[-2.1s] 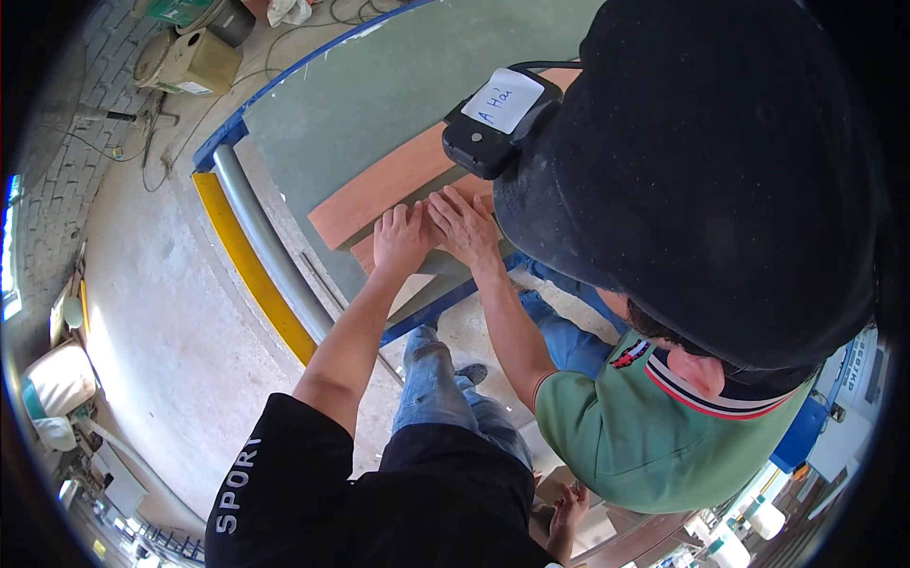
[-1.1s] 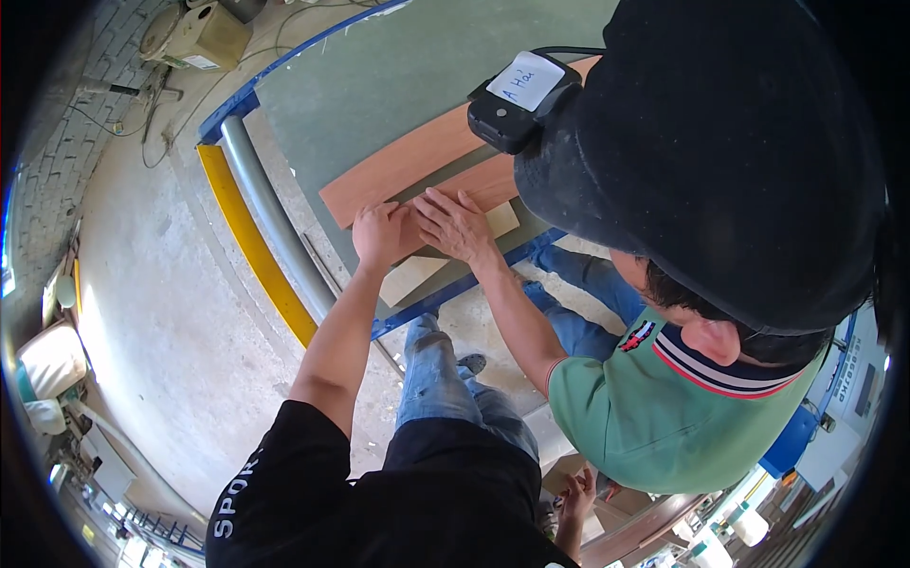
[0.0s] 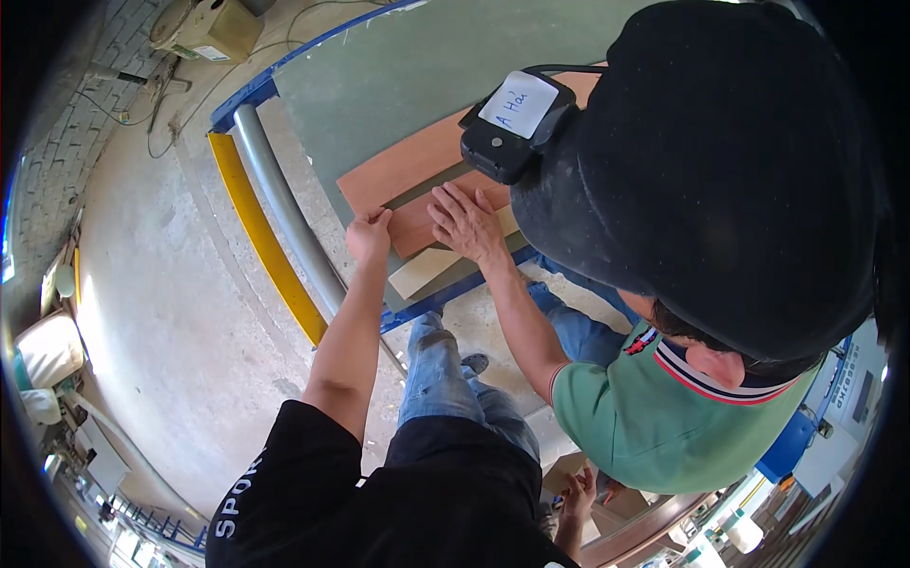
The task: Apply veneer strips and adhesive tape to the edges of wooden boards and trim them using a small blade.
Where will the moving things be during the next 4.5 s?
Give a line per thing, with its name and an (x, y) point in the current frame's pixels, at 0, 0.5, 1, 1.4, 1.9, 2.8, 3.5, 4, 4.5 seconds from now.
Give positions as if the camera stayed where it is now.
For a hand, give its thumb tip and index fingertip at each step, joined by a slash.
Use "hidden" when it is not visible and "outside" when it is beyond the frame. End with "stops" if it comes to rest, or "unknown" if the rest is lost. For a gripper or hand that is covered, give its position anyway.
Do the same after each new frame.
triangular plywood block: (563, 473) (557, 471) (549, 480) (546, 489) (515, 485) outside outside outside outside
left hand: (386, 212)/(379, 213) (366, 211)/(362, 220) (366, 211)/(356, 213) (367, 186)/(354, 171) (449, 359)/(455, 351) outside outside outside outside
right hand: (571, 474)/(579, 466) (558, 470)/(574, 455) (556, 480)/(570, 469) (553, 489)/(566, 477) (521, 490)/(535, 479) outside outside outside outside

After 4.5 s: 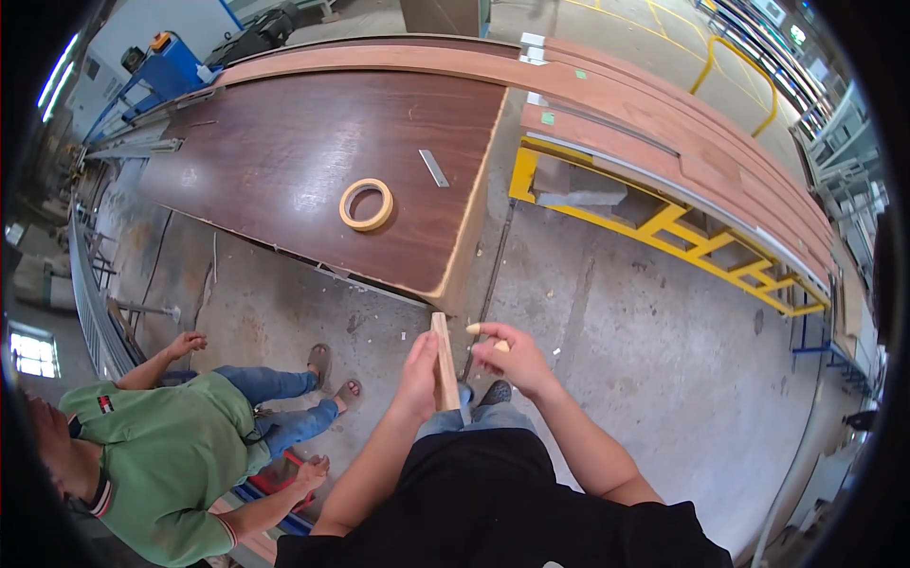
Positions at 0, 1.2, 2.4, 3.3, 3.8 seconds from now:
triangular plywood block: (445, 362) (423, 224) (443, 197) (449, 202) (452, 204)
small flat metal blade: (434, 168) (456, 171) (437, 182) (444, 184) (463, 200)
left hand: (432, 336)/(444, 334) (421, 218)/(430, 214) (439, 221)/(430, 205) (451, 232)/(441, 218) (456, 235)/(446, 212)
right hand: (473, 352)/(470, 328) (471, 183)/(472, 151) (468, 206)/(456, 181) (471, 204)/(464, 183) (473, 209)/(472, 198)

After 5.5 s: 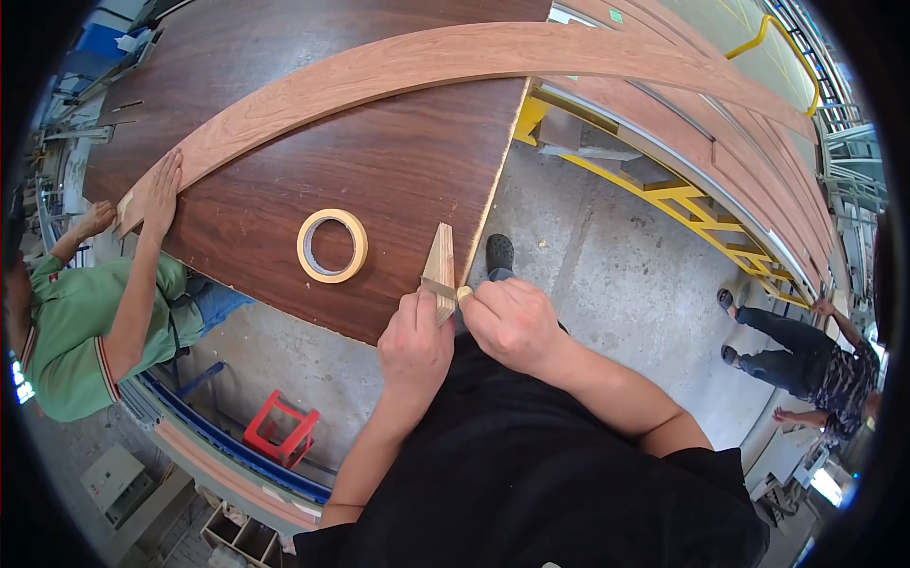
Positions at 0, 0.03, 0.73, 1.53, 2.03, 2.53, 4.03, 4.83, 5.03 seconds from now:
small flat metal blade: (442, 290) (442, 290) (445, 288) (440, 281) (434, 270) (433, 261) (438, 252) (430, 288) (427, 282)
right hand: (475, 314)/(472, 306) (474, 313)/(472, 305) (477, 315)/(478, 312) (479, 306)/(477, 298) (464, 299)/(470, 300) (457, 289)/(465, 291) (461, 275)/(465, 275) (460, 314)/(465, 312) (453, 307)/(460, 308)

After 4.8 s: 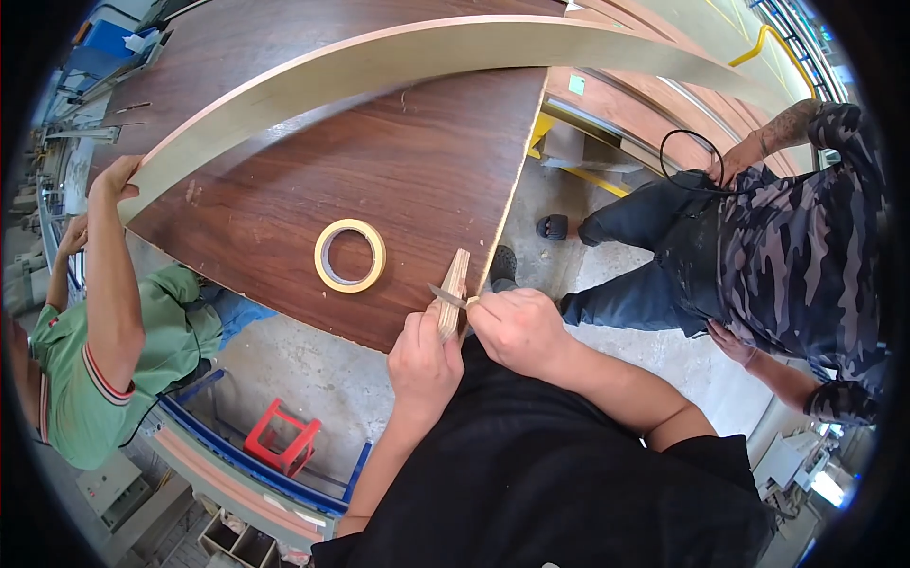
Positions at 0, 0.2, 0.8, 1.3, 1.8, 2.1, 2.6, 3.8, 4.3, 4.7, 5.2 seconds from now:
triangular plywood block: (452, 290) (451, 289) (457, 292) (450, 286) (447, 283) (433, 291) (420, 293) hidden (412, 297) (425, 295) (409, 319)
small flat metal blade: (449, 297) (446, 291) (456, 288) (448, 272) (448, 266) (484, 250) (438, 213) (458, 268) (441, 177) (463, 170) (463, 170)
left hand: (450, 326)/(441, 306) (448, 324)/(439, 304) (452, 331)/(443, 306) (447, 318)/(437, 297) (449, 316)/(436, 292) (434, 313)/(422, 297) (404, 314)/(390, 300) (443, 262)/(441, 249) (473, 288)/(469, 274) (443, 311)/(409, 293) (415, 345)/(395, 334)
right hand: (480, 322)/(485, 320) (473, 316)/(479, 317) (472, 308)/(483, 313) (465, 293)/(472, 294) (468, 291)/(475, 294) (497, 263)/(503, 265) (482, 201)/(489, 185) (453, 263)/(426, 213) (466, 169)/(463, 129) (486, 278)/(470, 252) (428, 316)/(398, 269)

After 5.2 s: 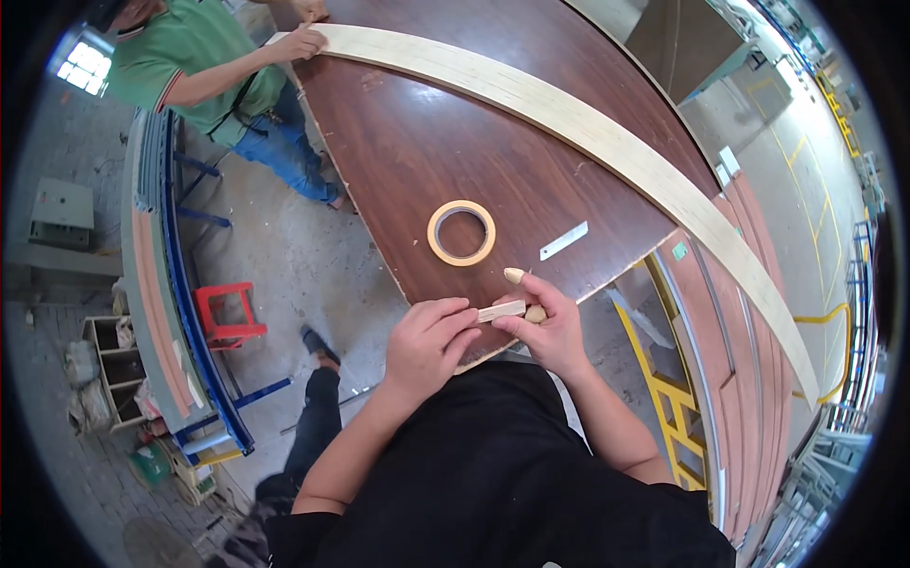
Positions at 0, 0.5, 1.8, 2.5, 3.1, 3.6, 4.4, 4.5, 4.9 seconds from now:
triangular plywood block: (496, 312) (442, 347) (508, 408) (369, 478) (354, 493) (269, 466) (258, 467) (248, 457) (230, 450)
left hand: (475, 334)/(470, 314) (435, 354)/(424, 349) (501, 408)/(492, 405) (377, 468)/(369, 465) (358, 484)/(349, 481) (298, 495)/(290, 496) (275, 459)/(263, 429) (279, 464)/(262, 421) (258, 449)/(208, 433)
right hand: (499, 322)/(507, 274) (464, 340)/(459, 300) (509, 402)/(498, 374) (374, 470)/(354, 449) (360, 485)/(345, 464) (301, 455)/(286, 423) (277, 462)/(254, 436) (266, 462)/(240, 433) (262, 453)/(262, 440)

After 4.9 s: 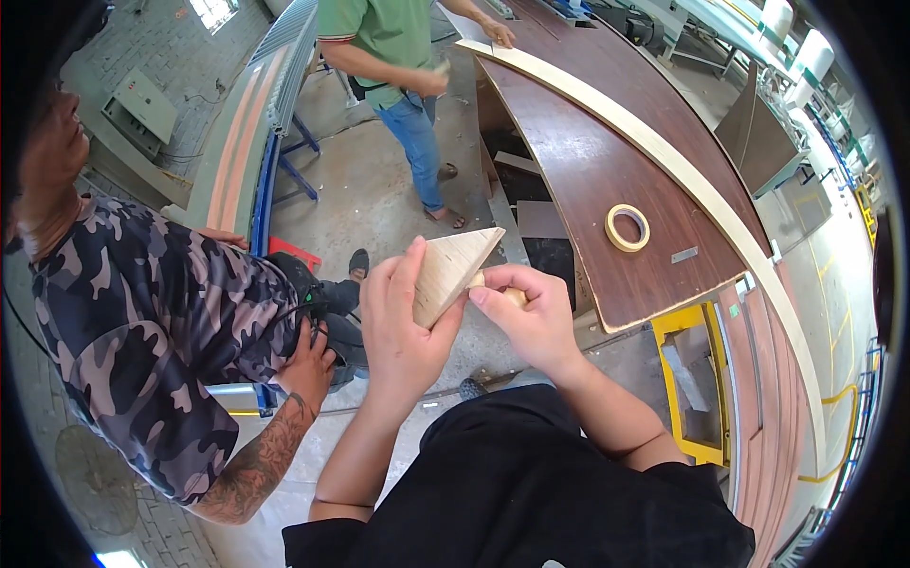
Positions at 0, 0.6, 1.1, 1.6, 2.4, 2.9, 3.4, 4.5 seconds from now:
triangular plywood block: (451, 270) (453, 276) (447, 269) (426, 260) (424, 275) (449, 299) (439, 293) (428, 297)
left hand: (452, 302)/(424, 245) (452, 307)/(421, 258) (446, 299)/(412, 250) (439, 294)/(405, 248) (441, 305)/(401, 261) (459, 327)/(423, 288) (453, 323)/(412, 287) (412, 302)/(434, 294)
right hand: (474, 297)/(474, 287) (473, 293)/(470, 297) (463, 280)/(460, 288) (461, 271)/(454, 277) (455, 297)/(463, 261) (467, 316)/(475, 282) (458, 312)/(469, 275) (494, 274)/(487, 264)

